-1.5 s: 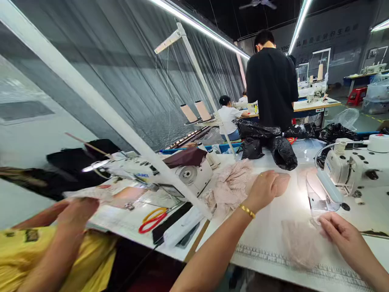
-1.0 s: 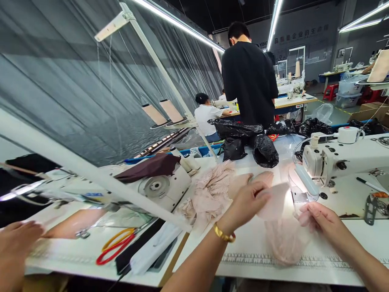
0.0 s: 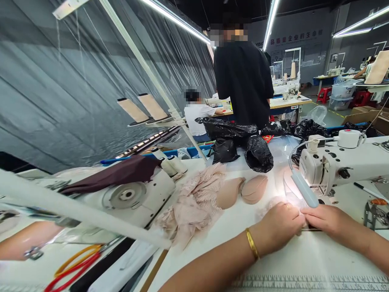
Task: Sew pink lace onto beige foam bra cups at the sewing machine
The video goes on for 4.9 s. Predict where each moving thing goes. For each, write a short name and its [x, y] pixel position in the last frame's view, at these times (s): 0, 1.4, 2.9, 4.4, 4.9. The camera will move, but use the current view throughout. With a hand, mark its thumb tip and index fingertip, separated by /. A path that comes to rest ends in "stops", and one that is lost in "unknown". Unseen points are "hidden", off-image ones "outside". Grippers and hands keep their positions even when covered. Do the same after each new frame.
pink lace piece: [277, 208] [303, 216] [283, 242] [323, 261] [326, 256]
beige foam bra cup: [295, 213] [305, 216] [285, 238] [313, 249] [312, 230]
left hand: [295, 226]/[294, 229] [298, 213]/[297, 215] [283, 238]/[287, 225] [303, 285]/[304, 290] [302, 249]/[312, 249]
right hand: [312, 219]/[301, 222] [319, 214]/[311, 217] [304, 258]/[298, 240] [319, 233]/[312, 235] [323, 215]/[310, 222]

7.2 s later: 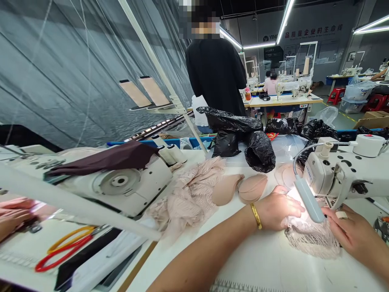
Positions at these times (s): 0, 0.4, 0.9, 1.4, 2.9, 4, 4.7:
pink lace piece: [312, 235] [307, 229] [307, 229] [314, 230] [308, 220] [307, 221] [306, 215]
beige foam bra cup: [304, 217] [303, 216] [303, 218] [310, 224] [305, 214] [306, 217] [303, 207]
left hand: [292, 219]/[299, 222] [304, 238]/[293, 217] [291, 256]/[298, 226] [289, 223]/[300, 231] [293, 211]/[296, 217] [294, 220]/[294, 220] unknown
right hand: [330, 220]/[319, 219] [320, 224]/[312, 228] [322, 222]/[322, 229] [330, 223]/[325, 228] [324, 215]/[318, 210] [324, 225]/[315, 217] [320, 223]/[309, 220]

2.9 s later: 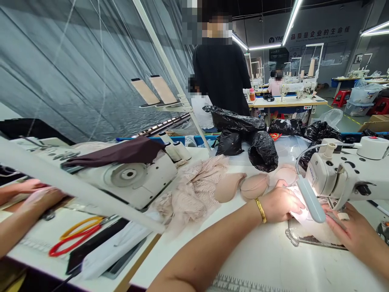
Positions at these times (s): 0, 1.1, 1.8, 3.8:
pink lace piece: [309, 221] [308, 222] [307, 216] [268, 204]
beige foam bra cup: [306, 215] [307, 218] [304, 208] [276, 206]
left hand: [294, 212]/[297, 218] [295, 220]/[295, 221] unknown
right hand: [326, 217]/[319, 212] [326, 227]/[316, 218] [321, 225]/[310, 221] [312, 232]/[298, 218]

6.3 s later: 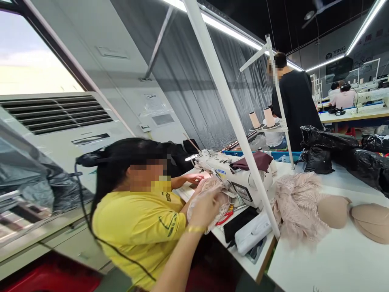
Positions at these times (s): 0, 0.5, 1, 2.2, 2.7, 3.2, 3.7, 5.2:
bundle of lace-covered cups: [205, 199] [214, 198] stops
pink lace piece: hidden hidden hidden outside outside [345, 245] stops
beige foam bra cup: hidden hidden hidden [362, 207] [362, 207] [362, 207] [362, 207] [351, 206]

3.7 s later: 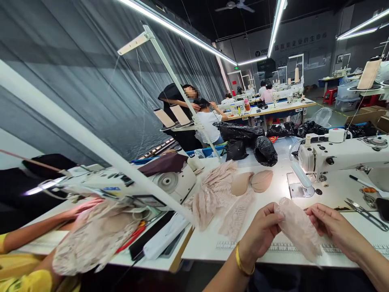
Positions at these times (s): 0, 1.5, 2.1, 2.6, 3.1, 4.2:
pink lace piece: [300, 228] [291, 229] [296, 232] [322, 258] [307, 223] [272, 196]
beige foam bra cup: [241, 183] [242, 183] [296, 211] [294, 260] [284, 214] [297, 195]
left hand: [286, 217]/[281, 217] [244, 188]/[246, 182] [294, 203]/[289, 210] [318, 269]/[327, 217] [292, 207]/[272, 209] [301, 207]/[296, 209]
right hand: [313, 204]/[309, 217] [306, 202]/[309, 214] [307, 195]/[302, 205] [306, 235]/[308, 245] [297, 196]/[295, 204] [314, 207]/[307, 209]

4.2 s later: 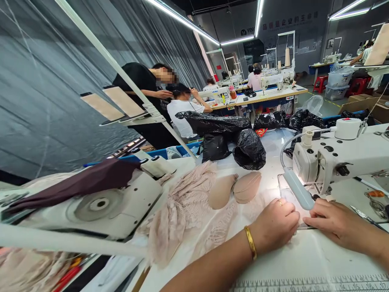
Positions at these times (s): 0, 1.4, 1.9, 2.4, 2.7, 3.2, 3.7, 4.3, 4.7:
pink lace piece: [261, 207] [299, 213] [295, 210] [276, 237] [290, 258] [298, 271] [306, 273] [297, 268] [300, 267]
beige foam bra cup: [295, 213] [299, 209] [295, 205] [291, 259] [300, 264] [309, 277] [318, 282] [307, 272] [309, 270]
left hand: [298, 223]/[292, 225] [296, 208]/[294, 208] [284, 199]/[290, 197] [276, 253]/[287, 243] [268, 233]/[276, 231] [302, 286]/[302, 241] outside/[307, 245] [286, 251]/[288, 231] [294, 260]/[293, 231]
right hand: [315, 222]/[305, 224] [312, 208]/[308, 212] [311, 211]/[304, 213] [305, 268]/[303, 231] unknown

